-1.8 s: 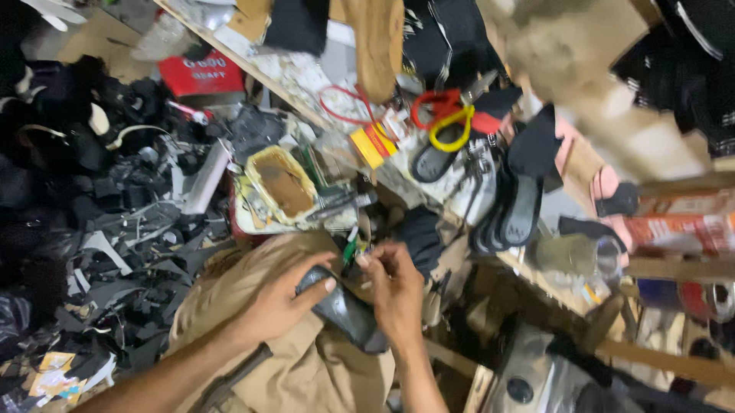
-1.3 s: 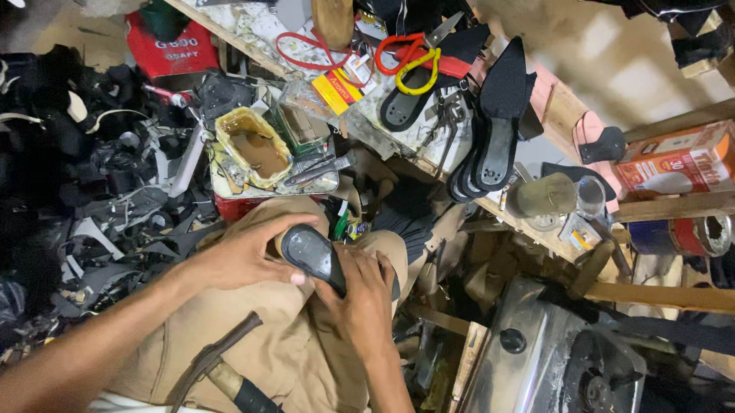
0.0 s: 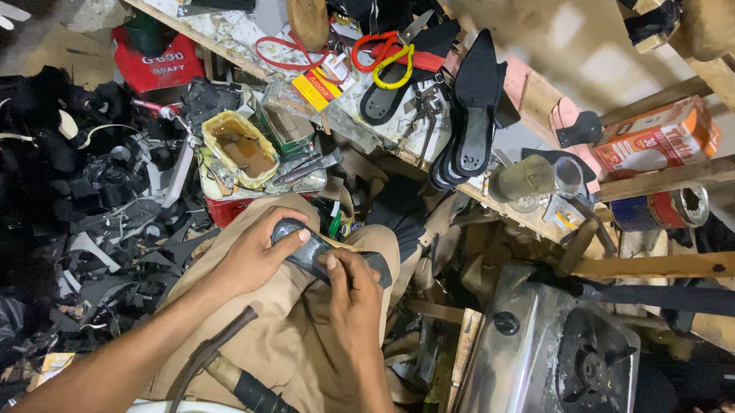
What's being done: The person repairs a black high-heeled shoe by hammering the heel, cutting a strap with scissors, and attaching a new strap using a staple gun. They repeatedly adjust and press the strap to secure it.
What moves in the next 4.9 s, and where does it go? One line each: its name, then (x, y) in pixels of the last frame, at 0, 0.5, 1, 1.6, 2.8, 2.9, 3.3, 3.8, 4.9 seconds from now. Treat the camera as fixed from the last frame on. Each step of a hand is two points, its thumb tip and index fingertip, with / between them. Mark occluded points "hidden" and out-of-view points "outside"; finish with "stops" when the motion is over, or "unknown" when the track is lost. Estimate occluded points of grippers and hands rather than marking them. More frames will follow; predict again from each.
wooden shoe last with black sole: (319, 254) (314, 252) (309, 249) (307, 249) (314, 251) (314, 251) (308, 247) (312, 248) (333, 263)
right hand: (332, 262)/(331, 256) (325, 256)/(327, 250) (315, 259)/(318, 253) (314, 258)/(319, 247) (327, 257)/(330, 249) (327, 257)/(329, 248) (320, 259)/(323, 251) (316, 263)/(318, 252) (229, 393)/(248, 355)

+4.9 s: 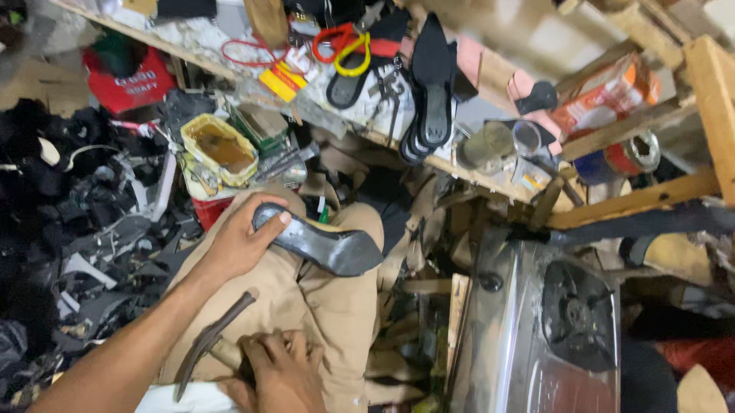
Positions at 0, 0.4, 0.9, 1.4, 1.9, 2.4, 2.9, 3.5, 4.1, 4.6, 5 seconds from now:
cobbler's hammer with black grip: (227, 353) (339, 305) (337, 293) (368, 328) (349, 373) (344, 295) (336, 288) (363, 326) (376, 368) (342, 305) (351, 294)
right hand: (236, 372)/(250, 336) (341, 343)/(342, 321) (336, 331)/(330, 317) (335, 322)/(338, 293) (331, 351)/(332, 316) (341, 316)/(344, 291) (332, 311)/(346, 277) (355, 340)/(339, 322) (316, 359)/(329, 335) (334, 314)/(332, 298) (348, 315)/(335, 299)

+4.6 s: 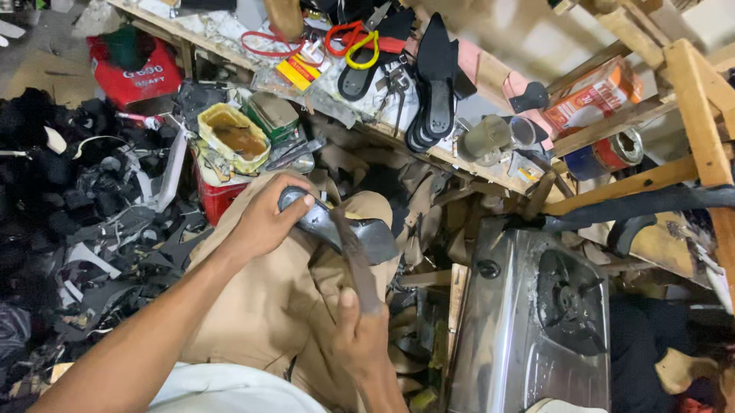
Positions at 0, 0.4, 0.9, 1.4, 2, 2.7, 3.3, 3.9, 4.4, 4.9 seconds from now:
wooden shoe last with black sole: (331, 226) (326, 225) (339, 227) (339, 228) (324, 229) (267, 334) (259, 311) (254, 252) (247, 250) (256, 244)
cobbler's hammer with black grip: (358, 275) (371, 260) (427, 288) (343, 258) (241, 354) (294, 395) stops
left hand: (311, 200)/(308, 189) (313, 196)/(308, 187) (315, 198)/(311, 191) (313, 200)/(310, 191) (347, 279)/(392, 234) (240, 277)/(297, 301) (244, 256)/(291, 284) (222, 220)/(275, 224) (215, 222)/(269, 219) (228, 224)/(278, 218)
right hand: (349, 286)/(346, 273) (367, 281)/(351, 271) (392, 310)/(371, 289) (336, 288)/(335, 292) (300, 344)/(303, 329) (299, 251)/(296, 217) (283, 240)/(281, 224) (346, 81)/(342, 72) (372, 85)/(368, 71) (353, 71)/(356, 68)

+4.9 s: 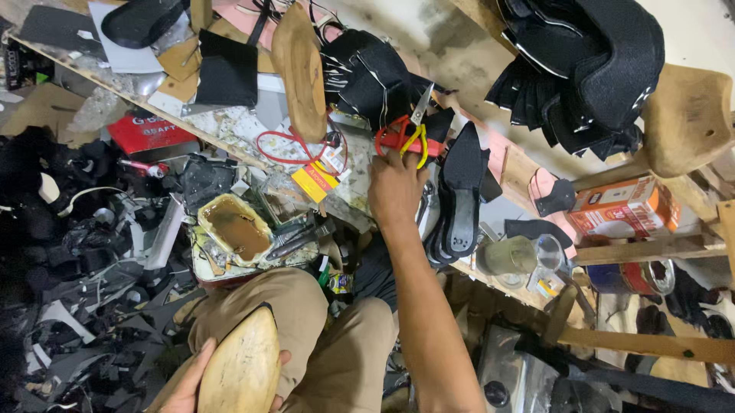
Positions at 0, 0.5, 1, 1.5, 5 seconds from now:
wooden shoe last with black sole: (241, 365) (244, 372) outside (278, 375) hidden
left hand: (213, 340)/(270, 327) (210, 340)/(274, 335) outside/(324, 376) (340, 405)/(378, 382) unknown
right hand: (373, 171)/(377, 166) (373, 183)/(379, 180) (426, 352)/(421, 344) (405, 220)/(407, 209) (358, 105)/(359, 100)

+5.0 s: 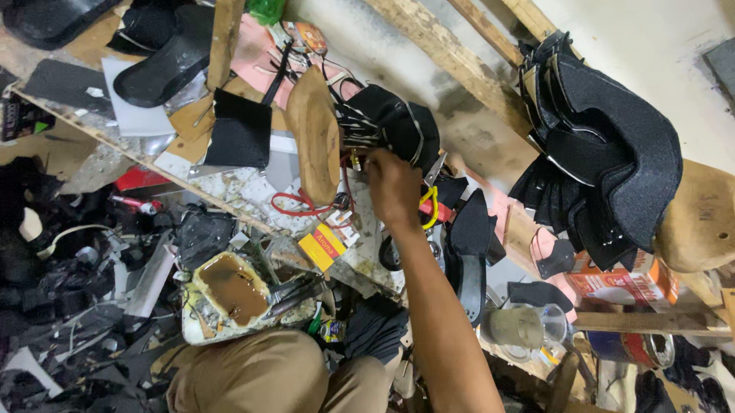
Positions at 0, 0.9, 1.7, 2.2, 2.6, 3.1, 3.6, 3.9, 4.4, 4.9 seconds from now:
right hand: (368, 166)/(369, 161) outside outside outside outside outside outside outside outside outside

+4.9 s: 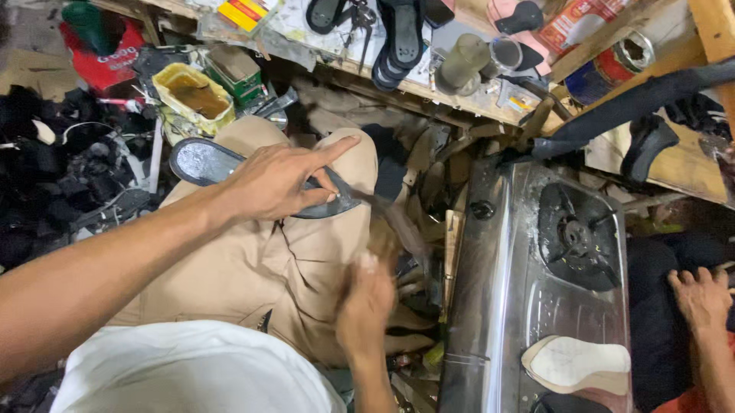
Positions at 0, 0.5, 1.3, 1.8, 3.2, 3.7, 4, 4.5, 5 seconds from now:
wooden shoe last with black sole: (264, 177) (264, 177) (253, 187) (251, 171) (199, 205) (203, 216) (211, 201) (217, 203) (204, 208)
cobbler's hammer with black grip: (386, 239) (392, 235) (360, 251) (248, 315) hidden hidden hidden (251, 277) (251, 277)
scissors with red and yellow handles: hidden hidden outside outside outside outside (295, 121) (278, 182) (274, 187)
left hand: (327, 199)/(358, 135) (324, 200)/(354, 131) (306, 238)/(353, 166) (313, 214)/(323, 145) (175, 131)/(228, 149) (171, 152)/(203, 168) (188, 133)/(215, 138) (223, 137)/(238, 115) (203, 145)/(216, 117)
right hand: (375, 257)/(363, 254) (383, 261)/(365, 259) (366, 279)/(367, 254) (254, 348)/(260, 313) outside outside (297, 157)/(302, 147) (285, 248)/(292, 189) (284, 242)/(283, 194)

